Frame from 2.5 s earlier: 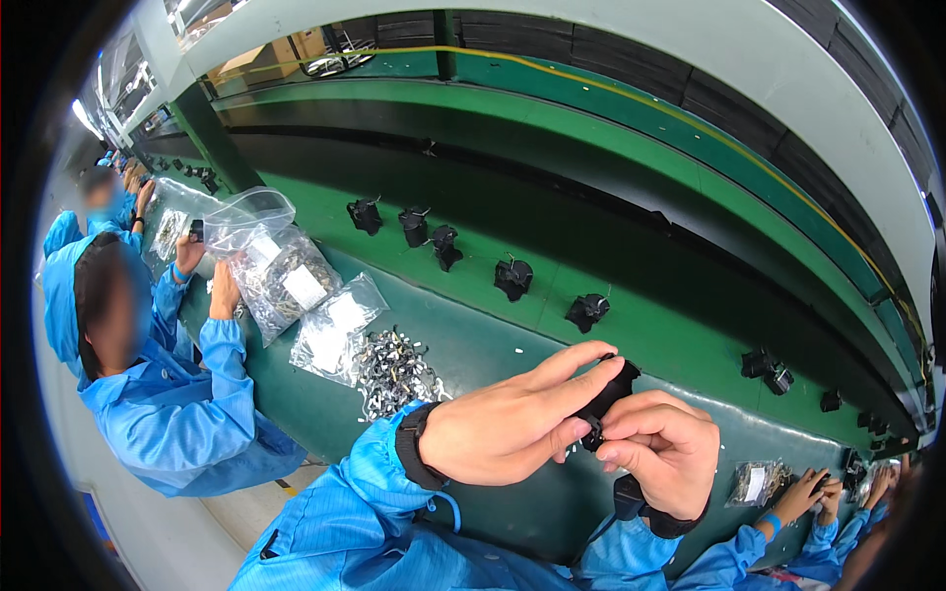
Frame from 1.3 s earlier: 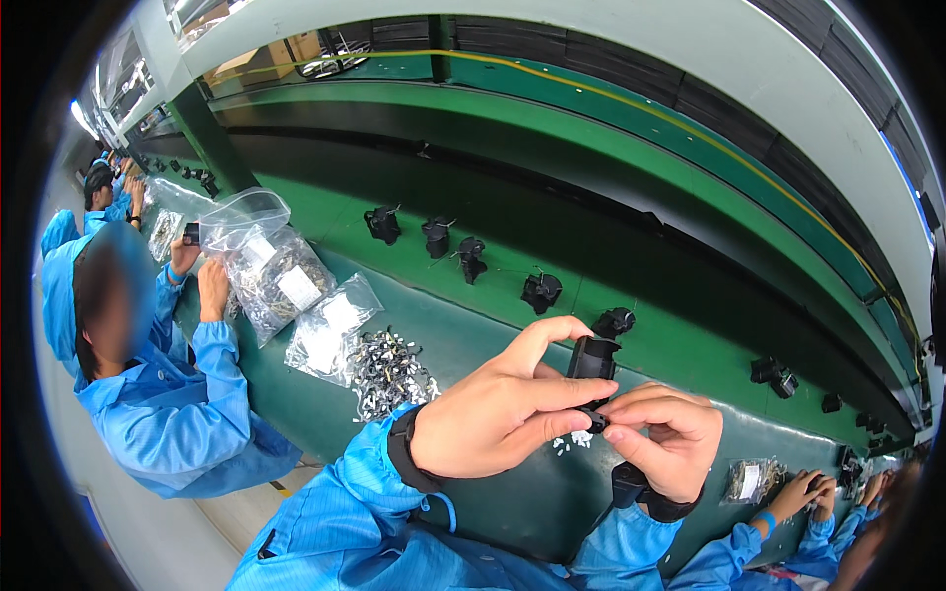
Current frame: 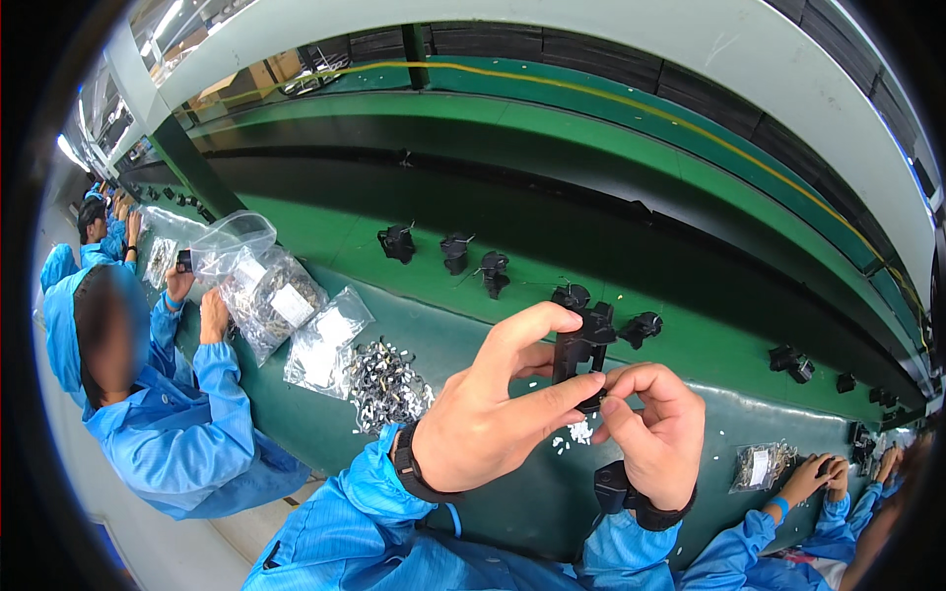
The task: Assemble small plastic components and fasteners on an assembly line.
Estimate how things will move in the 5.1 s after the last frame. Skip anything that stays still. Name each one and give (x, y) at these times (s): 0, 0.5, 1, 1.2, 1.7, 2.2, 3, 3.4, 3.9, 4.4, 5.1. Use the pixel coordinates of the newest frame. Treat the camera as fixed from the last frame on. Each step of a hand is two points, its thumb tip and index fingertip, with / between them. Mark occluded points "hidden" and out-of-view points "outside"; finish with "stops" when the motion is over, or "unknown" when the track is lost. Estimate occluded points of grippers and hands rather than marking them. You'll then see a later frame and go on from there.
black plastic housing: (582, 359) (588, 353) (597, 357) (583, 356) (597, 368) (577, 393) (580, 420) (583, 359) (647, 317) (657, 266) (646, 280)
black plastic housing: (396, 242) (396, 242) (396, 242) (396, 242) (396, 242) (396, 242) (396, 242) (396, 242) (396, 242) (396, 242) (501, 285)
left hand: (569, 413)/(599, 378) (573, 412)/(598, 395) (584, 424)/(605, 412) (571, 412)/(590, 367) (572, 379)/(595, 345) (589, 421)/(599, 371) (584, 412)/(587, 401) (585, 350)/(580, 344) (625, 398)/(611, 359) (636, 524)/(648, 485) (521, 311)/(502, 233)
right hand: (603, 399)/(609, 394) (608, 410)/(611, 396) (616, 416)/(620, 396) (611, 407)/(615, 391) (646, 402)/(677, 381) (603, 409)/(627, 375) (549, 475)/(585, 481) (595, 403)/(621, 358) (640, 328)/(662, 293) (651, 288)/(672, 251) (657, 285)/(657, 257)

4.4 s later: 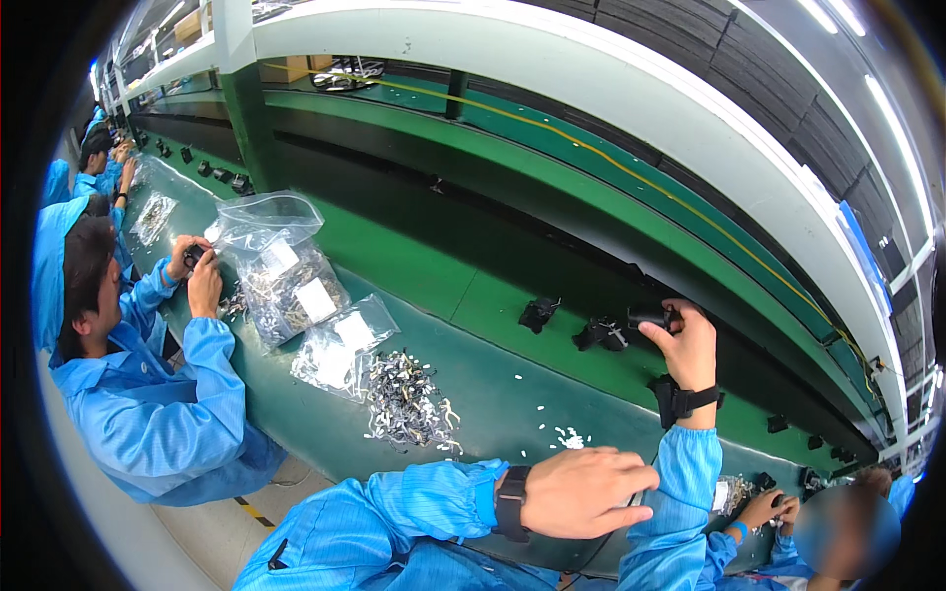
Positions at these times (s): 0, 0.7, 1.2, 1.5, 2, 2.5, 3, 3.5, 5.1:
black plastic housing: (652, 318) (631, 329) (637, 329) (645, 352) (656, 363) (659, 367) (668, 369) (730, 403) (730, 403)
black plastic housing: (538, 313) (537, 315) (519, 302) (532, 306) (534, 315) (556, 321) (663, 390) stops
left hand: (644, 510)/(649, 480) (536, 341)/(532, 272) (521, 326)/(511, 264) (529, 332)/(523, 268) (533, 335)/(526, 286) (538, 334)/(526, 304) (548, 376)/(541, 328) (382, 453)/(387, 445) (423, 455)/(427, 434)
right hand: (644, 334)/(664, 308) (640, 335)/(642, 312) (630, 342)/(649, 322) (640, 357)/(666, 341) (652, 379)/(688, 352) (671, 378)/(682, 363) (665, 381)/(679, 365) (515, 432)/(514, 417) (462, 430)/(462, 431)

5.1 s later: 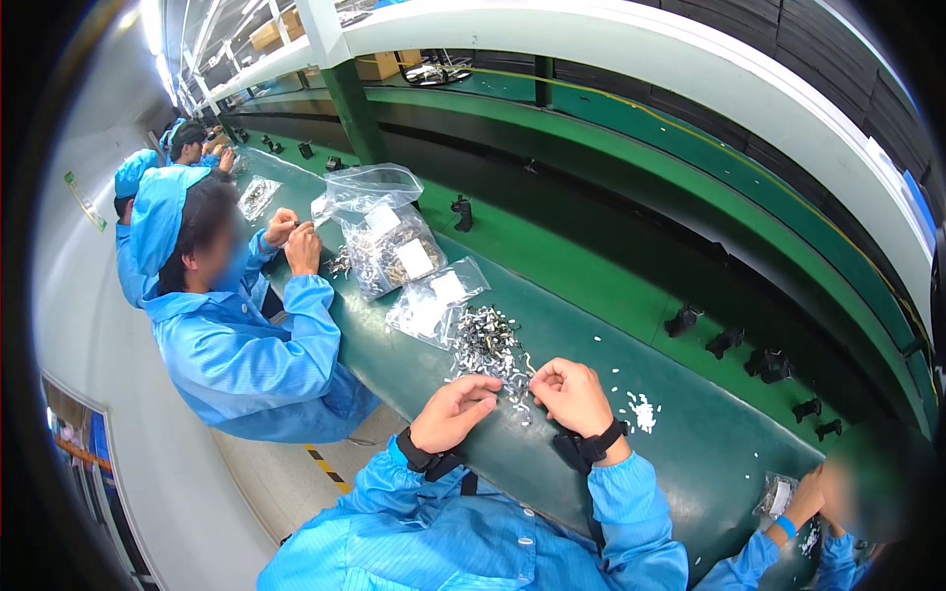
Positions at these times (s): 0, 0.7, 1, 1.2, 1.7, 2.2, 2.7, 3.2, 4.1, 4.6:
thin curved adhesive strip: (529, 369) (502, 378) (515, 378) (511, 377) (527, 362) (547, 411) (602, 417) (624, 428) (613, 434) (611, 411)
left hand: (492, 404)/(499, 385) (501, 390)/(503, 369) (509, 395)/(508, 361) (505, 393)/(503, 355) (494, 377)/(494, 347) (538, 415)/(545, 431) (598, 415)/(596, 436) (613, 428)/(616, 448) (606, 438)/(609, 437) (610, 415)/(610, 426)
right hand: (533, 385)/(534, 387) (515, 379)/(513, 374) (523, 380)/(522, 373) (518, 383)/(517, 373) (530, 382)/(530, 371) (562, 410)/(561, 397) (607, 415)/(609, 399) (638, 420)/(646, 400) (620, 430)/(624, 412) (644, 416)/(649, 403)

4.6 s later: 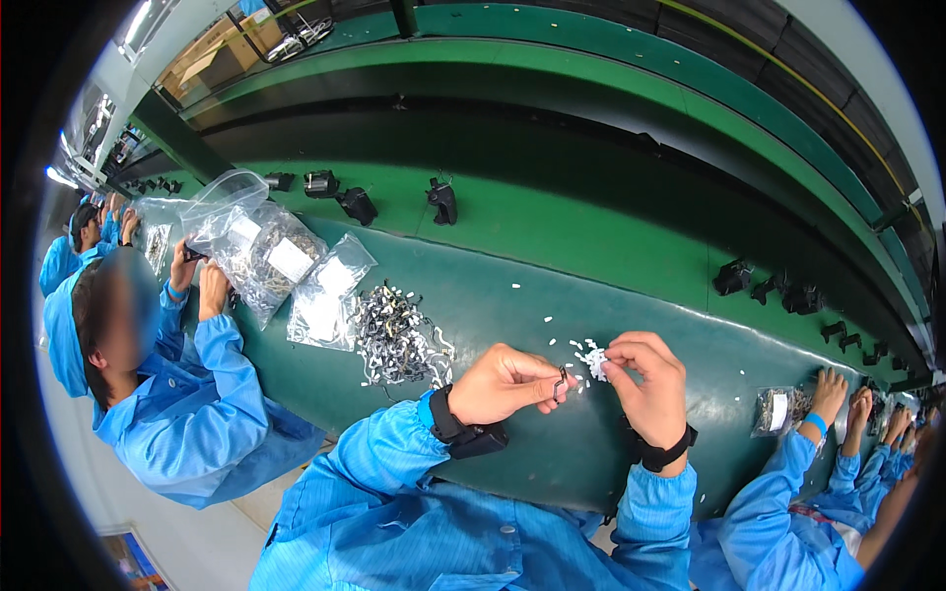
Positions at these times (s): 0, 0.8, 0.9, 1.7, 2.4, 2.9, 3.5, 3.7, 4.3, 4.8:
black plastic housing: (321, 183) (321, 183) (321, 183) (321, 183) (321, 183) (383, 183) (376, 171) (480, 373) (555, 355) (547, 337)
thin curved adhesive strip: (562, 378) (551, 374) (551, 377) (581, 386) (632, 296) (618, 298) (637, 312) (657, 351) (610, 390) (564, 374)
left hand: (560, 386)/(565, 395) (570, 379)/(580, 394) (569, 380)/(581, 394) (577, 386)/(578, 395) (421, 343)/(436, 282) (391, 185)/(376, 166) (369, 174)/(371, 145) (429, 342)/(491, 290) (521, 300)/(576, 313) (541, 322)/(546, 318)
right hand: (607, 369)/(609, 353) (576, 388)/(579, 373) (576, 388)/(578, 374) (575, 395)/(582, 386) (655, 315)/(645, 321) (645, 317)/(637, 323) (665, 329)/(656, 333) (684, 370)/(677, 367) (632, 389)/(641, 379) (579, 381)/(593, 369)

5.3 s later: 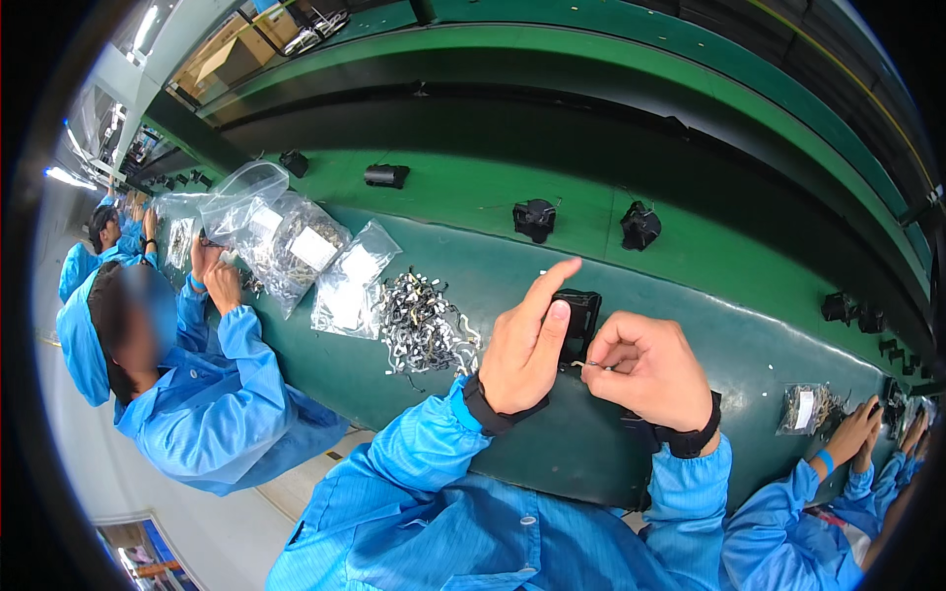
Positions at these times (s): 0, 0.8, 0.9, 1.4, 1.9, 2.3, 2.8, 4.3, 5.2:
black plastic housing: (573, 327) (585, 342) (588, 343) (580, 338) (568, 358) (564, 365) (574, 358) (566, 347) (558, 351)
thin curved adhesive strip: (585, 365) (603, 377) (599, 377) (578, 372) (567, 387) (562, 396) (582, 383) hidden hidden
left hand: (561, 300)/(572, 281) (592, 335)/(610, 294) (592, 335)/(606, 296) (571, 320)/(577, 296) (576, 321)/(586, 321) (578, 327)/(599, 331) (591, 406)/(609, 297) (579, 364)/(592, 360) (572, 357)/(583, 356)
right hand: (592, 375)/(602, 363) (612, 376)/(625, 367) (612, 378)/(626, 369) (595, 378)/(607, 366) (576, 385)/(584, 370) (573, 408)/(570, 385) (600, 385)/(590, 367) (590, 382)/(600, 365) (586, 386)/(589, 366)

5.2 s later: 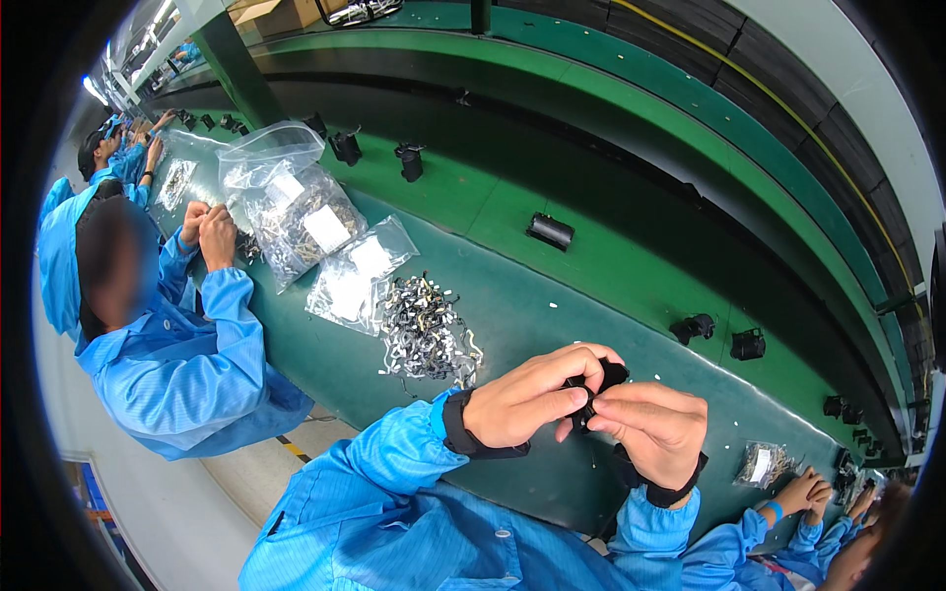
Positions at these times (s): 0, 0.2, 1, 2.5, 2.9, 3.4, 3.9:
black plastic housing: (599, 390) (587, 413) (589, 340) (584, 325) (592, 336) (577, 330) (579, 331)
left hand: (583, 393)/(590, 394) (589, 406)/(594, 411) (581, 379)/(594, 362) (566, 356)/(582, 328) (568, 359)/(584, 357) (559, 349)/(565, 350) (571, 369)/(570, 365)
right hand: (592, 422)/(599, 405) (592, 432)/(600, 419) (607, 384)/(613, 370) (578, 372)/(590, 372) (590, 368)/(586, 364) (564, 404)/(583, 407) (536, 432)/(558, 426)

